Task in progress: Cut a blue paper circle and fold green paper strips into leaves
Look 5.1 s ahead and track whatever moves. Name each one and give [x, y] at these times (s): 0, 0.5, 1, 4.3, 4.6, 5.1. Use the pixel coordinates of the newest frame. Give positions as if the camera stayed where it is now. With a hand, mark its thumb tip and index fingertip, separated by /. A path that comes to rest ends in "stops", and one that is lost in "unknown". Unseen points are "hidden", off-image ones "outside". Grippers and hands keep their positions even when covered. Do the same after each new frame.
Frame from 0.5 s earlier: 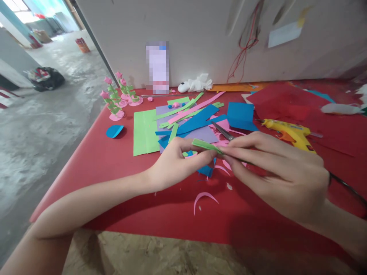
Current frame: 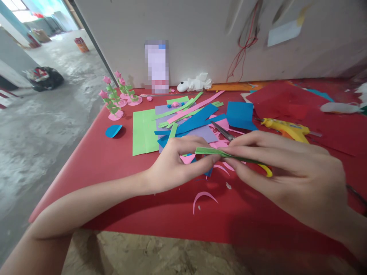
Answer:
folded green paper strip: [210, 152] [209, 156] [210, 155] [222, 164] [222, 168] [219, 165]
left hand: [221, 156]/[218, 171] [221, 158]/[220, 172] [216, 158]/[215, 173] [219, 167]/[214, 185] [218, 171]/[212, 181] [218, 167]/[211, 198]
right hand: [228, 152]/[222, 155] [231, 154]/[226, 158] [231, 153]/[223, 161] [237, 168]/[226, 161] [241, 172]/[225, 163] [245, 178]/[224, 167]

